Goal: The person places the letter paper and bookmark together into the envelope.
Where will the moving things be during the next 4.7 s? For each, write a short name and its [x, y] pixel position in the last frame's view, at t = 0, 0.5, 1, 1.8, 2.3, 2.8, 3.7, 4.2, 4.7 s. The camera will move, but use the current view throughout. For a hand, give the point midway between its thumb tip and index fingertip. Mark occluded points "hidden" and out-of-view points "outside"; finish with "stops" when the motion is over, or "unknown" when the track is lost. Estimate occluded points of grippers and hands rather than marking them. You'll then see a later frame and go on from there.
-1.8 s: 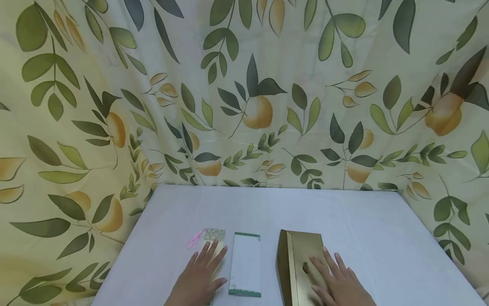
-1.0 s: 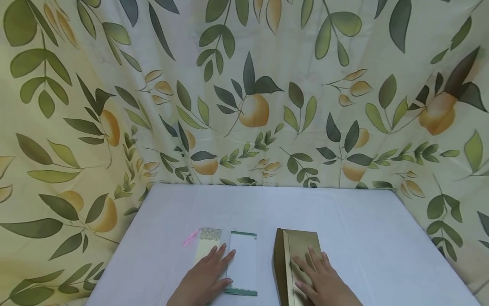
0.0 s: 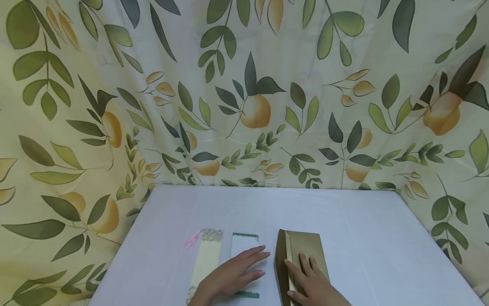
left hand: [275, 262] [284, 259] [294, 258] [293, 260] stops

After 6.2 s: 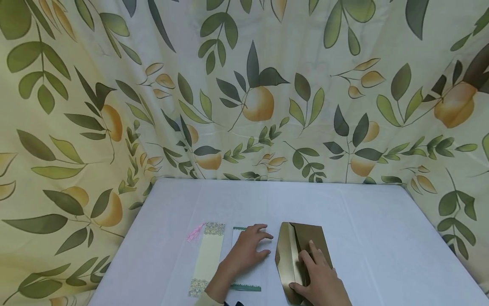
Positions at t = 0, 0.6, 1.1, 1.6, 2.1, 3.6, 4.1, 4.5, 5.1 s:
white letter paper with green borders: [246, 258] [246, 258] [246, 258] [246, 258] [246, 257] [251, 255] [252, 252] [255, 251] [256, 249]
left hand: [281, 245] [261, 236] [250, 232] [254, 238] [254, 242] [258, 250] [259, 243] [261, 242] [261, 239]

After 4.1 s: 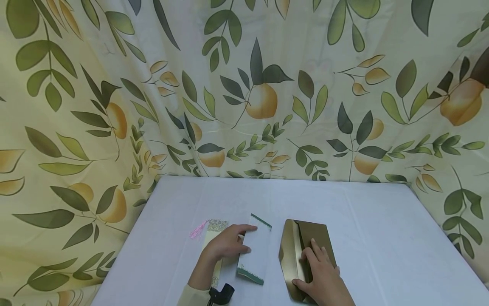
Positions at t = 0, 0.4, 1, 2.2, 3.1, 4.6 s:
white letter paper with green borders: [255, 249] [257, 248] [259, 246] [271, 247] [274, 248] [287, 252]
left hand: [262, 241] [264, 239] [264, 236] [276, 238] [279, 239] [289, 245]

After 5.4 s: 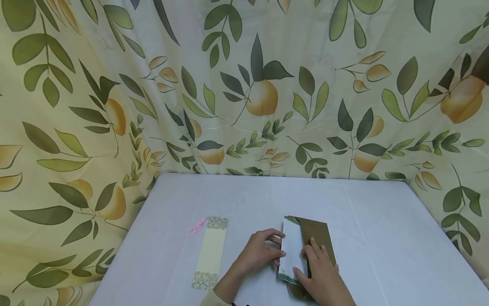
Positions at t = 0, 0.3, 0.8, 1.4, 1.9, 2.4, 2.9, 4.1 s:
white letter paper with green borders: [291, 251] [294, 250] [297, 249] stops
left hand: [294, 245] [299, 250] [301, 252] [304, 254] [305, 255] [306, 256] [289, 240] [228, 226]

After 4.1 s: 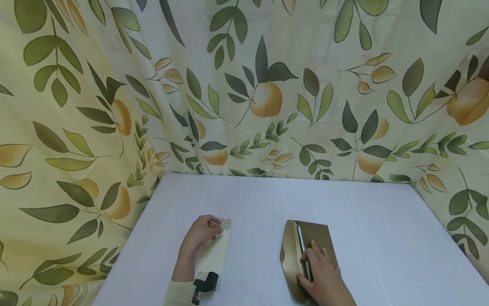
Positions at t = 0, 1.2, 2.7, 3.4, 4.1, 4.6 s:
cream bookmark with pink tassel: [215, 252] [215, 252] [227, 244] [264, 252] [278, 259] [281, 257]
left hand: [231, 226] [223, 232] [239, 228] [271, 235] [283, 241] [285, 238]

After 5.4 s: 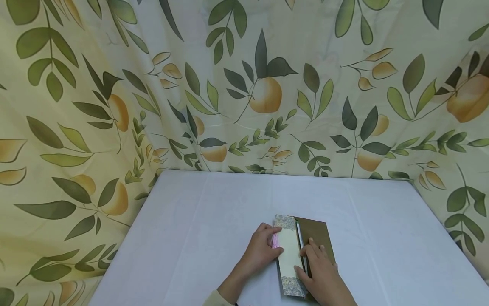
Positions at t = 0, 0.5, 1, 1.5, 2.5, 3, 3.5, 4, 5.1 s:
cream bookmark with pink tassel: [289, 254] [292, 256] [296, 258] [298, 259] [293, 259] [293, 259] [293, 259] [293, 259] hidden
left hand: [291, 239] [293, 242] [298, 246] [303, 248] [291, 243] [287, 242] [286, 238] [301, 243] [304, 260]

